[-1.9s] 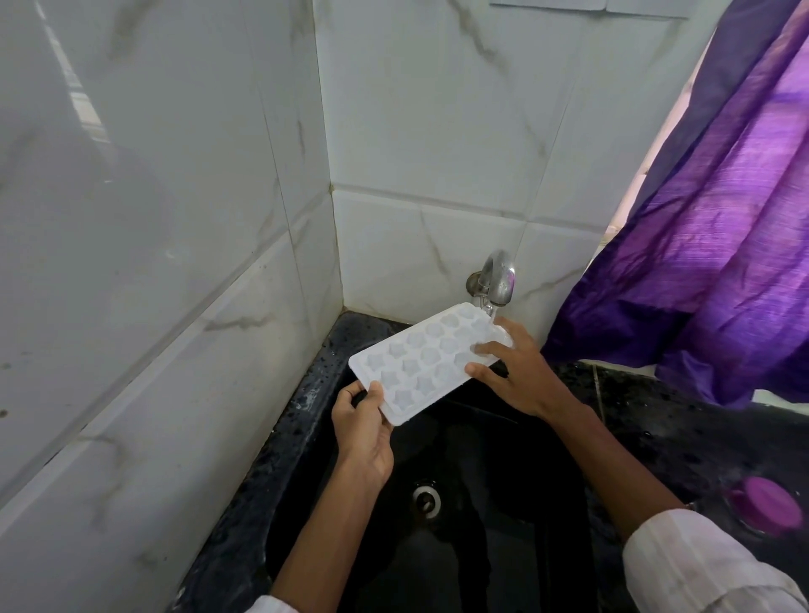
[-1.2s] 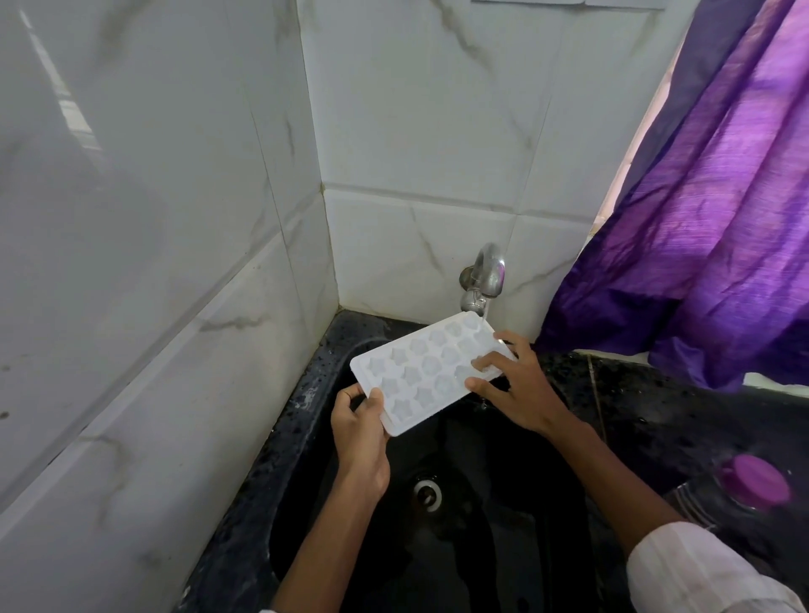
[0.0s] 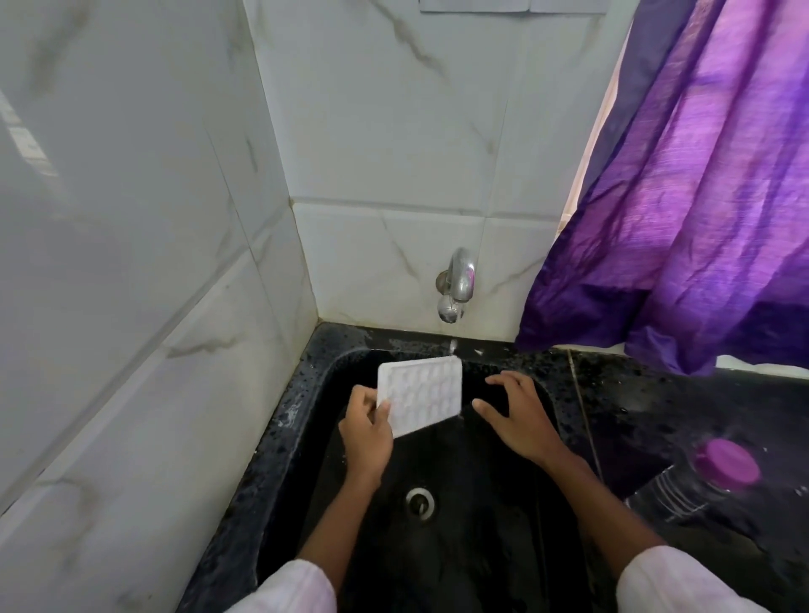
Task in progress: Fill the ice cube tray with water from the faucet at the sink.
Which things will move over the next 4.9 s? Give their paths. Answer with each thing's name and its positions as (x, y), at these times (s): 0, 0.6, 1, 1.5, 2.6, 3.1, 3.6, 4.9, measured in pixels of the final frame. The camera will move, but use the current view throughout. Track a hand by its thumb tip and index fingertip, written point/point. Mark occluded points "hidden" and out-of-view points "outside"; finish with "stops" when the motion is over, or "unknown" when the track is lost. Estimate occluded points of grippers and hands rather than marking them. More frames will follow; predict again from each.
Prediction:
white ice cube tray: (421, 394) (438, 386) (435, 384) (432, 384) (430, 380) (431, 368) (429, 360) (425, 360)
left hand: (386, 404)/(382, 408) (390, 401)/(391, 398) (387, 398)/(387, 395) (384, 395)/(384, 393) (382, 394)/(382, 390) (381, 382)/(381, 378) (381, 374)/(380, 369) (377, 372)/(376, 368)
right hand: (476, 403)/(485, 383) (463, 374)/(459, 358) (456, 373)/(450, 357) (453, 368)/(446, 356) (449, 367)/(453, 350) (450, 369)/(454, 353) (451, 359)/(453, 349) (448, 358)/(448, 348)

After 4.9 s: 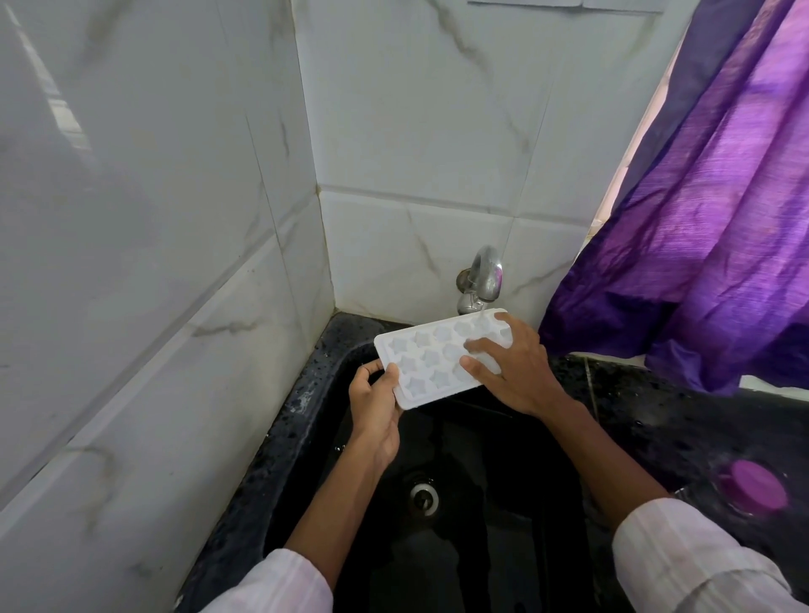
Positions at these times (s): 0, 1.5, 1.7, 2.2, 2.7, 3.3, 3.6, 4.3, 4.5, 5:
white ice cube tray: (444, 358) (442, 333) (442, 333) (445, 336) (447, 343) (443, 351) (446, 357) (401, 442) (408, 451) (440, 428)
left hand: (395, 367)/(393, 363) (389, 341)/(387, 337) (389, 341)/(387, 338) (391, 346)/(390, 342) (393, 353)/(391, 347) (388, 360)/(387, 354) (389, 365)/(388, 358) (374, 471)/(403, 452) (385, 494)/(419, 478) (395, 416)/(393, 376)
right hand: (468, 358)/(466, 348) (464, 359)/(470, 340) (465, 356)/(474, 339) (469, 358)/(475, 340) (471, 369)/(476, 350) (469, 377)/(472, 357) (469, 387)/(475, 364) (453, 462)/(474, 426) (427, 475)/(440, 413) (443, 446)/(453, 430)

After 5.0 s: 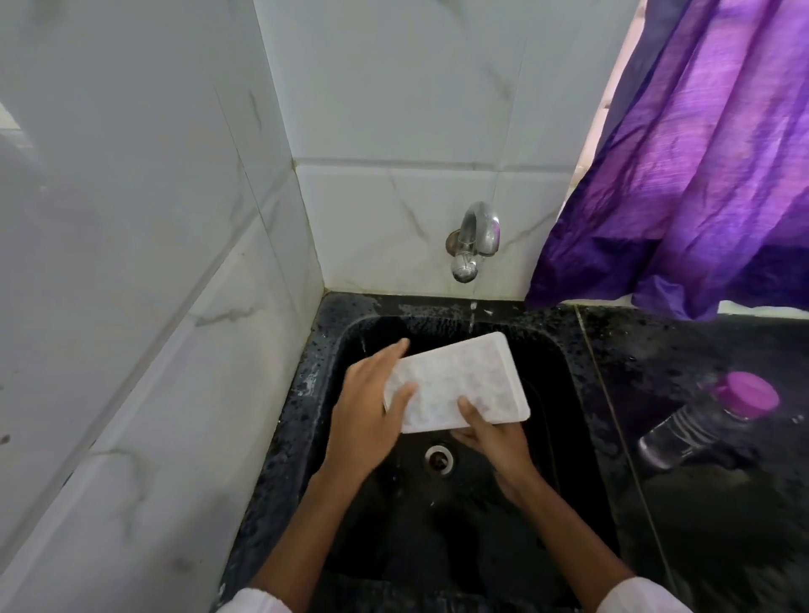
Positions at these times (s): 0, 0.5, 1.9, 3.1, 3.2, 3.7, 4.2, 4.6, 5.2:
white ice cube tray: (455, 386) (445, 388) (428, 357) (436, 360) (436, 360) (431, 360) (426, 356) (425, 356) (424, 347)
left hand: (412, 379)/(404, 342) (380, 388)/(393, 387) (384, 370)/(390, 360) (390, 381)/(398, 366) (390, 381)/(399, 366) (386, 381)/(391, 363) (383, 379)/(380, 358) (381, 379)/(376, 357) (378, 372)/(371, 354)
right hand: (459, 403)/(466, 387) (472, 389)/(465, 391) (469, 326)/(468, 315) (477, 330)/(475, 319) (476, 330)/(476, 318) (471, 331)/(470, 319) (467, 326)/(464, 315) (467, 323)/(463, 311) (470, 329)/(473, 318)

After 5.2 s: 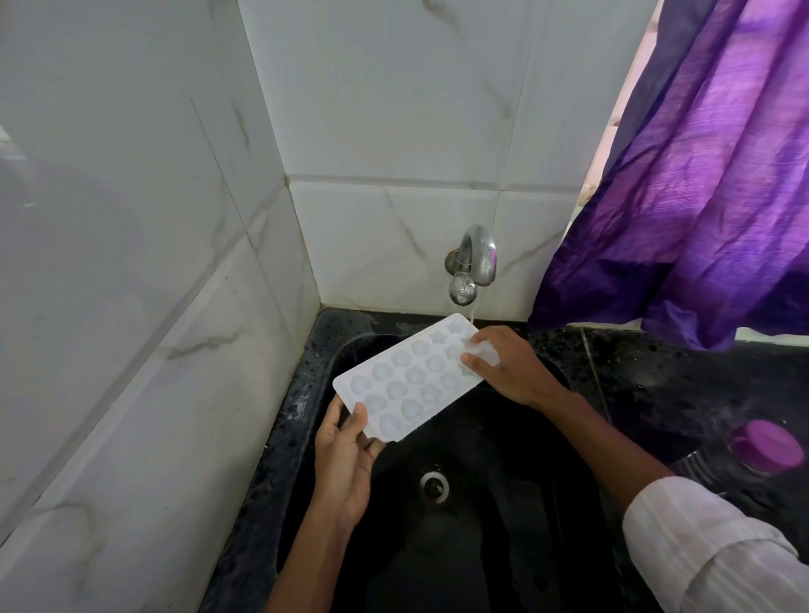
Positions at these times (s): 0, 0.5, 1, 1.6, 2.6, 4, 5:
white ice cube tray: (416, 377) (413, 377) (415, 378) (414, 379) (401, 363) (404, 368) (457, 440)
left hand: (365, 405)/(359, 384) (363, 404)/(354, 379) (365, 406)/(357, 381) (366, 408)/(356, 383) (353, 397)/(344, 375) (354, 398)/(341, 372) (407, 487)/(441, 466)
right hand: (465, 357)/(469, 345) (459, 355)/(463, 344) (461, 357)/(464, 344) (460, 355)/(464, 342) (458, 364)/(461, 336) (462, 373)/(477, 345) (489, 435)/(498, 386)

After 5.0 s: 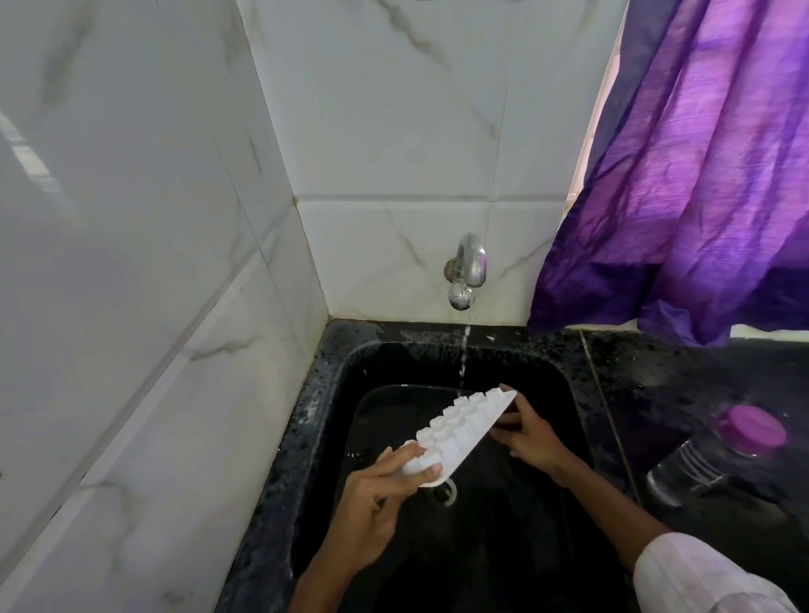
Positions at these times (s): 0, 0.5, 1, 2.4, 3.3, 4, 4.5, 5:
white ice cube tray: (458, 435) (448, 422) (444, 390) (440, 377) (433, 365) (429, 354) stops
left hand: (410, 477)/(440, 454) (390, 431)/(382, 401) (387, 404)/(379, 382) (387, 389)/(381, 368) (383, 379)/(375, 359) (376, 370)/(369, 353) (375, 371)/(370, 354) (378, 376)/(372, 359)
right hand: (490, 432)/(498, 386) (500, 402)/(502, 385) (483, 372)/(483, 349) (464, 360)/(468, 347) (458, 355)/(459, 333) (461, 352)/(463, 343) stops

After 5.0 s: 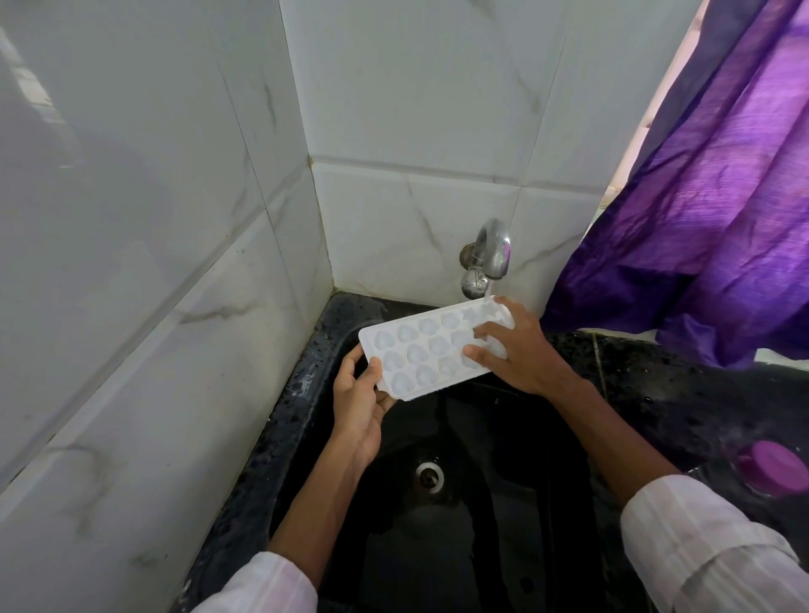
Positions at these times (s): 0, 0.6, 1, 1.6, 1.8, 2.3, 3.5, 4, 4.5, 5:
white ice cube tray: (436, 348) (436, 345) (436, 348) (417, 344) (421, 344) (425, 338) (428, 347) (435, 358) (420, 453) (452, 380)
left hand: (378, 360)/(374, 341) (378, 357)/(371, 340) (376, 362)/(373, 347) (361, 359)/(355, 346) (367, 359)/(360, 345) (371, 355)/(364, 341) (369, 361)/(364, 344) (376, 367)/(368, 345) (398, 479)/(435, 465) (408, 373)/(410, 356)
right hand: (468, 350)/(473, 340) (464, 366)/(479, 326) (467, 372)/(486, 345) (449, 365)/(469, 338) (454, 363)/(471, 339) (461, 359)/(468, 340) (470, 368)/(470, 352) (476, 384)/(473, 368) (495, 423)/(496, 407) (502, 367)/(508, 354)

